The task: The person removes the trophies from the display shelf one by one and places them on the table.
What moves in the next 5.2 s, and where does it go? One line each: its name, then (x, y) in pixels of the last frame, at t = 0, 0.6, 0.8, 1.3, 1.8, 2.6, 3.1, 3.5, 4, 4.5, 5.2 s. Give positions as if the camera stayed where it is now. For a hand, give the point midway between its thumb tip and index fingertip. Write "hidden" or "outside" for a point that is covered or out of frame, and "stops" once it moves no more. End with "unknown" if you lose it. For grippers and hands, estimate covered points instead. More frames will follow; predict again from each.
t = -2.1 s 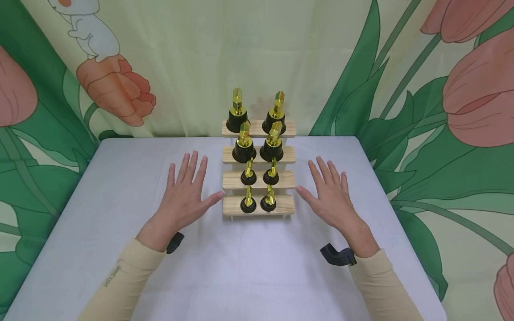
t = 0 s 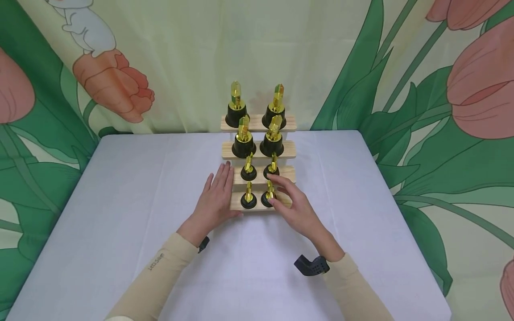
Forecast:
small gold trophy with black base: (269, 195) (269, 196) (269, 196) (268, 197) (264, 206) (255, 223) (252, 226) (250, 226) stops
right hand: (271, 189) (271, 191) (271, 191) (270, 193) (266, 202) (256, 221) (252, 227) (249, 229) (248, 231) (247, 231) (256, 215)

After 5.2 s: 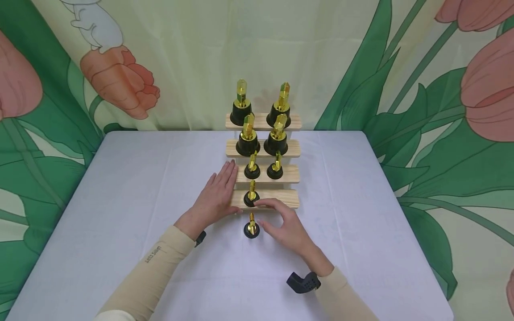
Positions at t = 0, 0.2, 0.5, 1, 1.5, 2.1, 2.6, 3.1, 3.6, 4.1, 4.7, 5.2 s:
small gold trophy with black base: (251, 194) (251, 194) (251, 194) (251, 194) (251, 194) (252, 195) (252, 195) (254, 196) (261, 199) (269, 204) (275, 211) (278, 217)
right hand: (260, 213) (264, 203) (264, 198) (262, 192) (259, 191) (251, 192) (251, 192) (254, 192) (263, 194) (271, 198) (278, 205) (281, 212)

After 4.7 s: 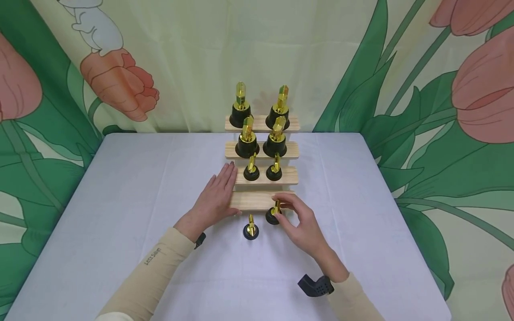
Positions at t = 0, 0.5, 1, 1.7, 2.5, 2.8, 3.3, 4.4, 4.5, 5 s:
small gold trophy with black base: (275, 212) (277, 218) (277, 223) stops
right hand: (278, 206) (280, 213) (279, 219) (282, 219) (286, 195) (286, 185) (283, 168) (278, 160) stops

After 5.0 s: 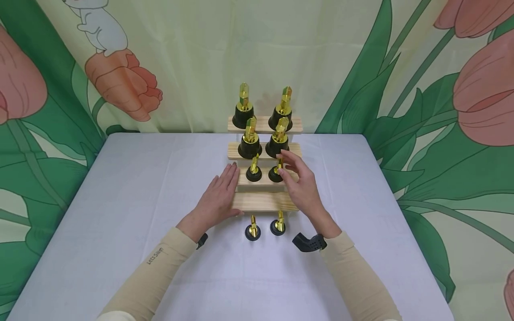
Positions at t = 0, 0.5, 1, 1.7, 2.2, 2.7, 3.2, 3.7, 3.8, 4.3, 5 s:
small gold trophy with black base: (277, 170) (280, 172) (288, 175) (303, 178) (312, 181) (315, 190) (316, 195) (312, 198) stops
right hand: (282, 160) (285, 162) (292, 163) (309, 165) (319, 167) (322, 176) (322, 183) (317, 187) (317, 187) (316, 189) (317, 194)

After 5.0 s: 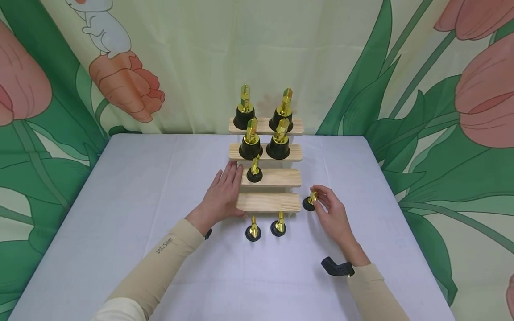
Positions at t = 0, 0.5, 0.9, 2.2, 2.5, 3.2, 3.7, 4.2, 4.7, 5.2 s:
right hand: (317, 195) (318, 195) (319, 192) (288, 175) (279, 173) (264, 166) (258, 165) stops

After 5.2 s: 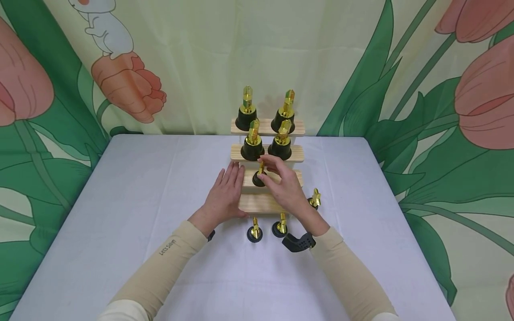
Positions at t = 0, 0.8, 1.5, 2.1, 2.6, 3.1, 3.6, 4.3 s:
small gold trophy with black base: (260, 175) (270, 175) (277, 174) (287, 175) (297, 176) (308, 175) (315, 175) (328, 177)
right hand: (261, 166) (272, 165) (281, 164) (292, 164) (302, 164) (314, 162) (322, 162) (337, 163)

